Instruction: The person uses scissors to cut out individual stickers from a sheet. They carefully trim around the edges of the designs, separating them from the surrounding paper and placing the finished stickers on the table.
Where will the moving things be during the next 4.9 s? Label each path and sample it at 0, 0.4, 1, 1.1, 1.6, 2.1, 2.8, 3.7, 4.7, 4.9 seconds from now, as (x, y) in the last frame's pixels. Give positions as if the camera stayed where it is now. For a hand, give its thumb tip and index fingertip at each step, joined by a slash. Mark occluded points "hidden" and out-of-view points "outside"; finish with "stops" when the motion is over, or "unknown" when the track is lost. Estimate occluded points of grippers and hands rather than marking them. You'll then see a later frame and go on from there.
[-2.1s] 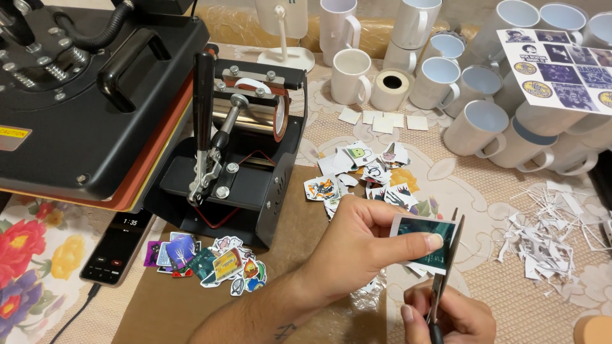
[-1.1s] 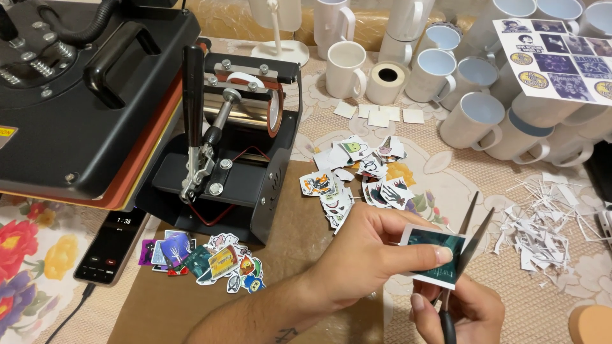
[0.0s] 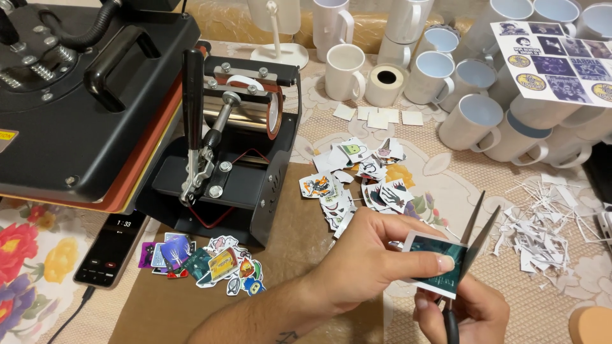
black-handled scissors: (451, 287) (457, 285) (457, 283) (458, 284) (454, 281) (448, 282) (439, 280) stops
dark green Twilight sticker: (435, 263) (439, 267) (437, 264) (436, 262) (426, 245) (421, 235) stops
left hand: (448, 265)/(452, 252) (451, 268)/(448, 265) (449, 267)/(446, 263) (448, 266)/(449, 259) (441, 251)/(442, 245) (433, 238)/(432, 231) (428, 230)/(422, 233) (428, 233)/(430, 230) stops
right hand: (421, 294)/(419, 290) (428, 293)/(420, 272) (423, 291)/(424, 266) (422, 290)/(422, 269) (419, 289)/(431, 302) (415, 295)/(430, 309) (409, 298)/(423, 311) stops

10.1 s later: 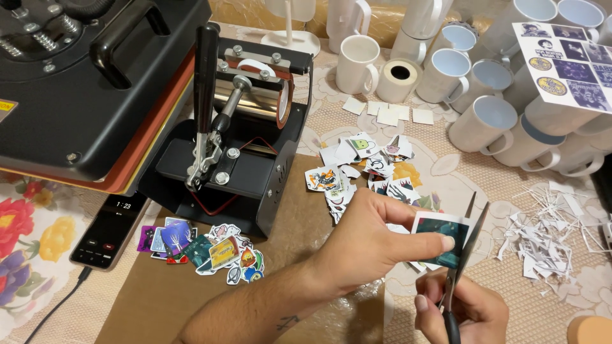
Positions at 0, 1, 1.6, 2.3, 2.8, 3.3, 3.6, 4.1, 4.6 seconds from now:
black-handled scissors: (450, 283) (454, 285) (458, 286) (456, 285) (463, 288) (465, 287) stops
dark green Twilight sticker: (440, 240) (443, 248) (447, 255) (445, 253) (451, 263) (449, 263) (450, 262) (451, 258) (449, 250)
left hand: (451, 243)/(456, 233) (454, 252)/(452, 250) (455, 259)/(451, 257) (455, 258)/(451, 254) (459, 266)/(453, 268) (457, 267)/(455, 266) (458, 266)/(460, 259) (457, 263)/(458, 255) (454, 256)/(455, 248)
right hand: (417, 296)/(430, 310) (421, 295)/(431, 307) (425, 292)/(433, 303) (423, 290)/(431, 301) (427, 291)/(431, 292) (428, 291)/(428, 278) (429, 292)/(429, 282) (430, 291)/(438, 302) (428, 291)/(442, 306)

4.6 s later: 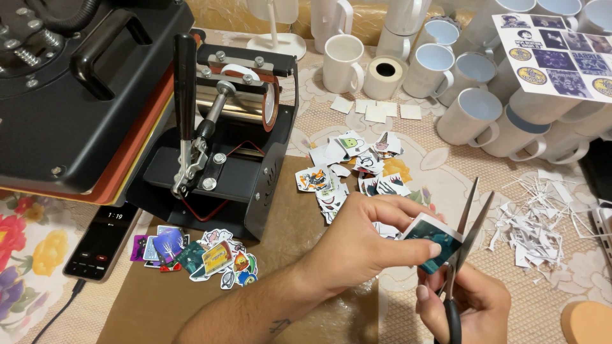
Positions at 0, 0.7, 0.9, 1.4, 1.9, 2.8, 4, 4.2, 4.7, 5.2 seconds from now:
black-handled scissors: (450, 275) (440, 275) (437, 275) (436, 274) (434, 275) (433, 278) (431, 276) (432, 276) (431, 276) (443, 279)
dark green Twilight sticker: (430, 244) (417, 228) (417, 228) (416, 226) (415, 226) (415, 238) (414, 235) (413, 235) (412, 235) (425, 254)
left hand: (436, 249)/(436, 241) (426, 233)/(424, 219) (425, 232)/(424, 217) (424, 229)/(423, 216) (431, 225)/(431, 210) (430, 237)/(433, 219) (429, 236)/(431, 217) (429, 236)/(431, 218) (430, 238)/(432, 221) (440, 257)/(443, 239)
right hand: (416, 285)/(431, 299) (407, 289)/(422, 301) (404, 291)/(421, 302) (403, 292)/(419, 304) (402, 294)/(415, 306) (402, 293)/(417, 306) (400, 290)/(410, 302) (400, 291)/(409, 300) (399, 291)/(409, 300) (411, 288)/(416, 292)

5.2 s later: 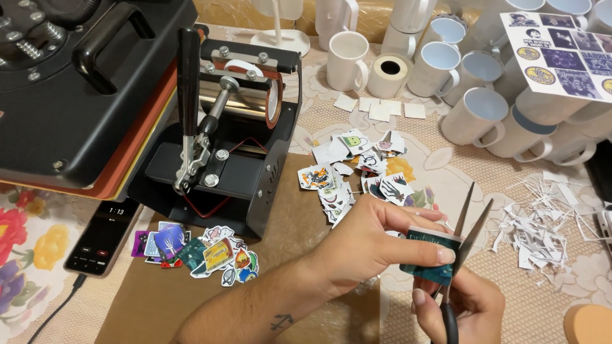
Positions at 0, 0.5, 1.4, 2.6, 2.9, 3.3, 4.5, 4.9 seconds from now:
dark green Twilight sticker: (430, 255) (430, 255) (433, 259) (423, 228) stops
left hand: (446, 258)/(450, 240) (447, 258)/(450, 236) (450, 260)/(450, 250) (439, 240)/(442, 220) (438, 238)/(439, 218) (437, 237)/(439, 219) (434, 233)/(438, 212) (436, 227)/(439, 205)
right hand: (415, 289)/(420, 293) (415, 287)/(420, 295) (421, 288)/(425, 293) (413, 289)/(428, 303) (411, 291)/(425, 305) (408, 293)/(423, 306) (408, 293)/(420, 307) (404, 293)/(418, 305)

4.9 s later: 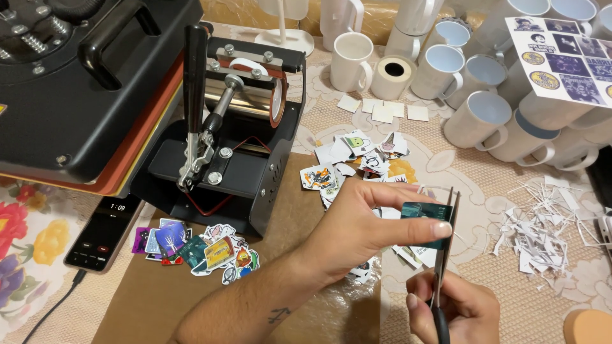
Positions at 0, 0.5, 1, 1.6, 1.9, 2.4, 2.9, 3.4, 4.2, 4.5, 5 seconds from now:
black-handled scissors: (439, 277) (446, 278) (445, 278) (446, 277) (446, 278) (455, 278) stops
dark green Twilight sticker: (425, 226) (430, 243) (429, 244) (430, 244) (430, 244) (443, 241) (441, 251) (443, 253) (443, 254) (443, 251) (436, 240)
left hand: (442, 228)/(444, 206) (445, 238)/(448, 223) (445, 240)/(448, 224) (446, 239)/(449, 223) (447, 239)/(448, 222) (455, 241)/(458, 223) (455, 248)/(454, 245) (456, 249)/(454, 245) (458, 251)/(455, 249) (456, 249)/(454, 245) (449, 240)/(450, 232)
right hand: (406, 294)/(420, 306) (412, 293)/(427, 304) (413, 292)/(428, 302) (413, 294)/(427, 304) (413, 293)/(425, 304) (421, 289)/(425, 293) (424, 285)/(430, 290) (424, 284)/(427, 281) (427, 284)/(426, 280) (425, 284)/(437, 297) (424, 288)/(436, 299)

